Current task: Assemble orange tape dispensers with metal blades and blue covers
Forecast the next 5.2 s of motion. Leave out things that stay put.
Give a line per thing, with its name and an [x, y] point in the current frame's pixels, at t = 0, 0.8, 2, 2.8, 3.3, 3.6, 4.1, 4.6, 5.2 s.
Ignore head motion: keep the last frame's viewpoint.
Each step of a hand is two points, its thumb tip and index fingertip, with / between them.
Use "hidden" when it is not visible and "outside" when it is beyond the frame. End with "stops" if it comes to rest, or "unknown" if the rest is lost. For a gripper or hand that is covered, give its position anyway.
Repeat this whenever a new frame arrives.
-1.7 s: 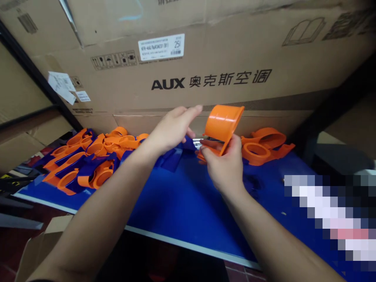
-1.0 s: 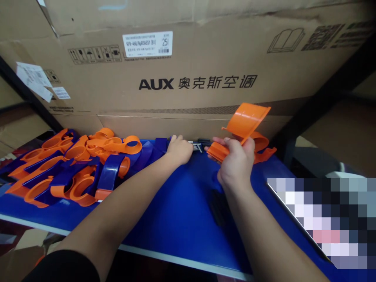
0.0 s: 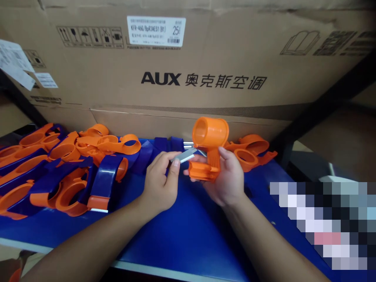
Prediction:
serrated metal blade: [186, 156] [189, 161] [193, 164] [193, 166] [189, 165] [188, 165] [188, 168] [189, 170] [191, 166]
left hand: [177, 161]/[183, 157] [180, 165]/[186, 159] [184, 169]/[192, 160] [183, 161]/[189, 163] [180, 157]/[179, 168] [180, 158]/[179, 169] [181, 162]/[183, 166] [183, 164]/[186, 165] [189, 168]/[189, 162]
right hand: [217, 144]/[198, 144] [220, 143]/[206, 142] [223, 147]/[212, 147] [226, 149]/[216, 149] [220, 149]/[210, 147] [217, 149]/[204, 149] [217, 149]/[206, 147] [216, 149]/[208, 146] [222, 147]/[211, 148]

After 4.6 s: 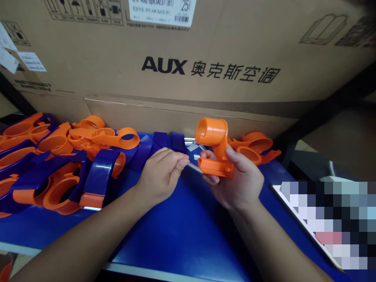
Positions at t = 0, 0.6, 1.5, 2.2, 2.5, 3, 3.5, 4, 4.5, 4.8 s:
orange tape dispenser body: [216, 146] [220, 145] [221, 147] [217, 147] [217, 147] [215, 147] [218, 146] [224, 143] [230, 143] [225, 144]
serrated metal blade: [194, 167] [195, 163] [180, 149] [190, 161] [189, 167] [192, 173] [194, 176] [195, 179] [193, 175] [197, 182]
left hand: [187, 161]/[190, 162] [194, 165]/[193, 158] [179, 153]/[178, 156] [189, 167]/[185, 169] [189, 169]/[182, 178] [183, 168]/[188, 178] [184, 170]/[192, 180] [187, 173]/[195, 184] [207, 199]/[195, 139] [214, 206]/[190, 144]
right hand: [224, 145]/[215, 141] [231, 143]/[218, 144] [231, 145]/[219, 143] [224, 147]/[213, 144] [224, 146]/[214, 143] [224, 148]/[212, 142] [226, 151]/[214, 141] [224, 158]/[217, 139] [224, 161]/[224, 139] [215, 167]/[219, 144]

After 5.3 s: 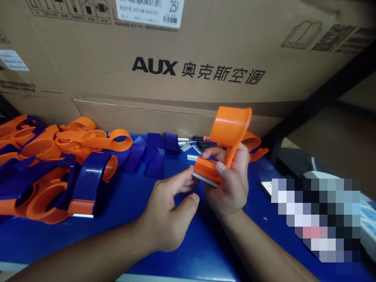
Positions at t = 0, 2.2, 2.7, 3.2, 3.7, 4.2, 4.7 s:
orange tape dispenser body: [228, 143] [300, 135] [267, 133] [206, 146] [204, 146] [201, 148] [200, 148]
serrated metal blade: [205, 179] [251, 154] [231, 158] [197, 179] [194, 177] [196, 179] [198, 182]
black roller: hidden hidden hidden [182, 166] [192, 169] [185, 170] [185, 175]
left hand: [196, 195]/[199, 165] [212, 146]/[208, 143] [204, 138]/[205, 130] [178, 154]/[178, 153] [189, 166]/[184, 161] [186, 177]/[176, 149] [192, 180]/[195, 174]
right hand: [217, 161]/[224, 143] [279, 142]/[297, 137] [255, 140]/[259, 131] [207, 156]/[201, 141] [204, 153]/[199, 143] [202, 154]/[196, 145] [201, 156]/[195, 146]

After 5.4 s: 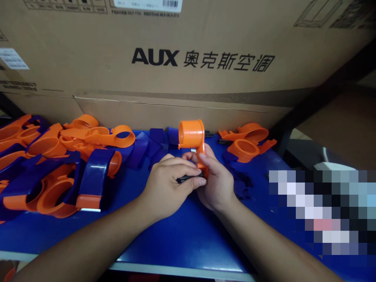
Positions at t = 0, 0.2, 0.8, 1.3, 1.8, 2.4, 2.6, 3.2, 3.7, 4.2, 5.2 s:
left hand: [203, 177]/[204, 174] [202, 177]/[206, 178] [200, 177]/[203, 178] [200, 177]/[204, 177] [198, 174]/[203, 169] [198, 175]/[203, 176] [196, 174]/[202, 176] [199, 172]/[203, 169] [202, 176]/[205, 173] [206, 178]/[203, 173] [193, 165]/[193, 157]
right hand: [197, 152]/[193, 147] [198, 153]/[193, 148] [197, 153]/[195, 151] [195, 150]/[197, 155] [202, 147]/[202, 152] [198, 149]/[197, 150] [199, 148]/[198, 150] [202, 146]/[201, 146] [204, 146]/[202, 150] [203, 148]/[200, 150] [191, 157]/[197, 150]

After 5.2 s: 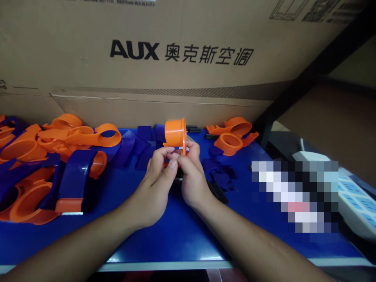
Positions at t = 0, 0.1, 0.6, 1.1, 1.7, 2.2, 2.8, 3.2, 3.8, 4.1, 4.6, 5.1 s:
orange tape dispenser body: [177, 138] [177, 138] [185, 137] [186, 133] [247, 115] [201, 128] [180, 136] [174, 138] [178, 137] stops
serrated metal blade: hidden hidden [183, 168] [183, 167] [224, 138] [192, 159] [184, 165] [184, 167] [185, 175] stops
black roller: hidden hidden [183, 161] [184, 161] [228, 133] [193, 152] [184, 159] [184, 161] [184, 167] stops
small blue side cover: hidden hidden hidden hidden hidden [162, 144] [161, 157] [165, 160] [164, 161] [168, 165] stops
left hand: [174, 160]/[176, 152] [174, 160]/[174, 150] [172, 165]/[181, 150] [175, 160]/[177, 152] [216, 169]/[215, 162] [163, 147]/[166, 145] [157, 147]/[163, 160] [161, 152]/[163, 166] [162, 161]/[165, 164] [162, 162]/[168, 162] [165, 163]/[164, 155] [171, 167]/[169, 157]
right hand: [174, 152]/[180, 145] [171, 155]/[178, 145] [183, 149]/[185, 143] [185, 153]/[186, 139] [235, 125]/[244, 124] [195, 147]/[199, 133] [188, 155]/[182, 144] [188, 156]/[175, 150] [190, 163]/[179, 148] [190, 162]/[181, 142] stops

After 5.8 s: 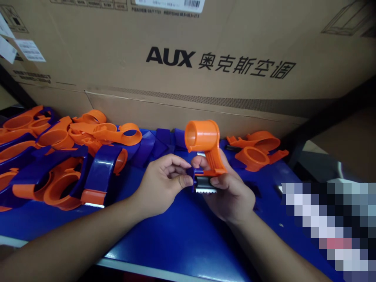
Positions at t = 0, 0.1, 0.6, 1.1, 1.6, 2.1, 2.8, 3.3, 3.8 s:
serrated metal blade: [206, 190] [210, 190] [207, 193] [207, 200] [214, 193] [209, 193] [213, 191] [210, 194] hidden
black roller: [206, 183] [209, 182] [207, 185] [208, 191] [213, 184] [208, 184] [213, 182] [210, 186] hidden
small blue side cover: [194, 178] [196, 176] [193, 178] [194, 185] [197, 176] [193, 174] [197, 178] [196, 182] [198, 179]
left hand: [197, 178]/[190, 168] [198, 179]/[196, 166] [204, 184]/[193, 171] [204, 192]/[194, 174] [204, 187]/[202, 168] [198, 178]/[197, 169] [208, 197]/[205, 165] stops
right hand: [213, 181]/[205, 149] [216, 179]/[206, 150] [213, 184]/[206, 150] [215, 190]/[208, 154] [220, 179]/[211, 154] [216, 180]/[209, 154] [221, 178]/[209, 146] [217, 181]/[208, 152] unknown

